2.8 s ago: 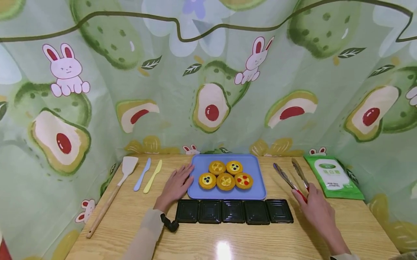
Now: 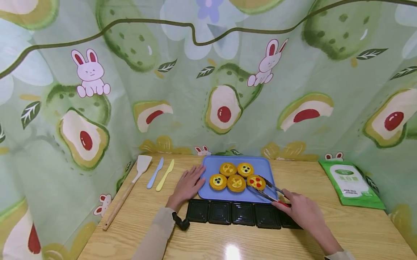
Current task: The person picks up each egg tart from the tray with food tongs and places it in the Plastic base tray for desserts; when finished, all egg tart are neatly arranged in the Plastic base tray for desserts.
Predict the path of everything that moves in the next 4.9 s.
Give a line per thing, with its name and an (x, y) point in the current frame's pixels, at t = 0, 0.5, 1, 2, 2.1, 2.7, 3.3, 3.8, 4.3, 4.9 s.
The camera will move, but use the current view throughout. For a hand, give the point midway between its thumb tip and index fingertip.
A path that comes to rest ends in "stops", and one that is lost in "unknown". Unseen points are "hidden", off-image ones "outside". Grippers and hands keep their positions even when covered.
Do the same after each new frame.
metal food tongs with red handles: (272, 194) (276, 194) (275, 194) (259, 193) (257, 193) (239, 201) (221, 209) (216, 212) (216, 213) (220, 206)
egg tart with red strawberry topping: (256, 183) (259, 181) (258, 181) (242, 182) (239, 183) (221, 192) (201, 203) (196, 207) stops
right hand: (277, 200) (280, 198) (278, 196) (265, 198) (262, 198) (245, 203) (226, 208) (220, 211) (221, 211) (225, 206)

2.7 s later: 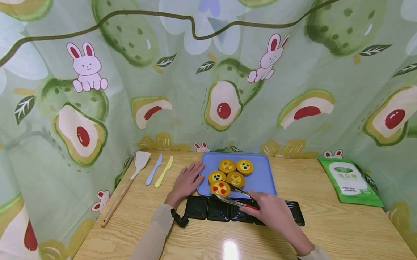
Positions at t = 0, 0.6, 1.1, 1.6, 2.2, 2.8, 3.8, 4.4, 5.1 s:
metal food tongs with red handles: (238, 199) (220, 207) (215, 209) (215, 210) (219, 203) (251, 182) (253, 187) stops
egg tart with red strawberry topping: (220, 189) (200, 200) (194, 204) stops
right hand: (244, 200) (225, 206) (219, 208) (220, 209) (224, 203) (255, 188) (257, 191) (258, 194) (258, 194)

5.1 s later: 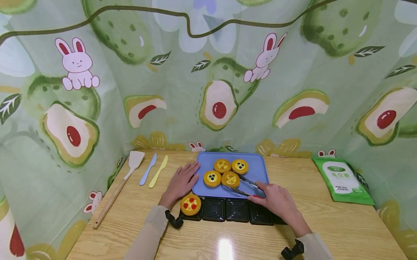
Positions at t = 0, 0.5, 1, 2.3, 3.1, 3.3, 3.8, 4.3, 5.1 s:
metal food tongs with red handles: (248, 188) (248, 188) (247, 188) (243, 190) (237, 204) (236, 209) (235, 210) (235, 210) (237, 199)
egg tart with yellow fruit topping: (230, 181) (230, 180) (230, 180) (224, 184) (215, 198) (213, 205) stops
right hand: (253, 194) (253, 194) (253, 193) (247, 193) (241, 204) (240, 209) (238, 210) (240, 212) (243, 200)

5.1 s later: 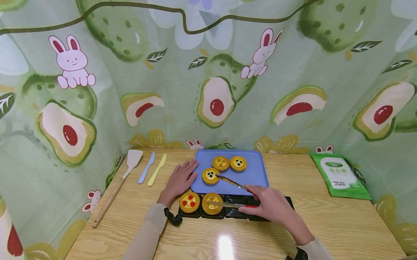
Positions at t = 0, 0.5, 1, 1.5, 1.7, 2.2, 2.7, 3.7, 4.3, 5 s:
metal food tongs with red handles: (236, 196) (245, 187) (255, 178) (259, 177) (260, 177) (256, 172) (253, 171) (253, 171) (254, 172) (258, 175)
right hand: (241, 197) (250, 191) (258, 180) (263, 179) (263, 178) (259, 174) (257, 177) (259, 179) (261, 179) (264, 181)

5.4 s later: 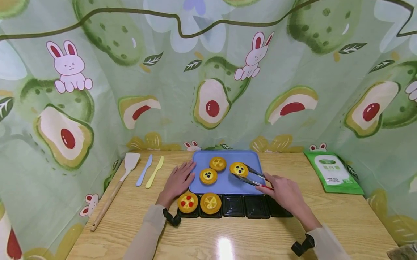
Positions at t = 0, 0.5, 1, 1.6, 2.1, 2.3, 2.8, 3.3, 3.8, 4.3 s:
metal food tongs with red handles: (256, 180) (257, 187) (258, 199) (256, 209) (254, 210) (254, 209) (255, 205) (253, 193) (251, 178) (240, 170)
egg tart with blueberry topping: (239, 170) (239, 177) (238, 189) (235, 201) (234, 202) stops
right hand: (261, 183) (261, 189) (261, 198) (259, 208) (257, 210) (257, 210) (259, 206) (259, 196) (255, 186) (244, 174)

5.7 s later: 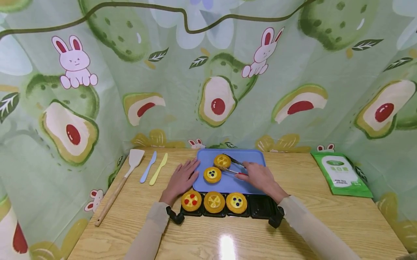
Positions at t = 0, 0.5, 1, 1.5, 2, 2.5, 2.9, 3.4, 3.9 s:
metal food tongs with red handles: (235, 168) (236, 168) (239, 169) (245, 171) (254, 178) (264, 187) (272, 197) (280, 213) (278, 218)
egg tart with yellow fruit topping: (222, 162) (222, 162) (224, 162) (230, 164) (237, 169) (246, 175) (256, 184) (264, 198) (262, 204)
right hand: (240, 172) (241, 173) (243, 175) (250, 177) (259, 184) (267, 192) (276, 199) (284, 217) (284, 222)

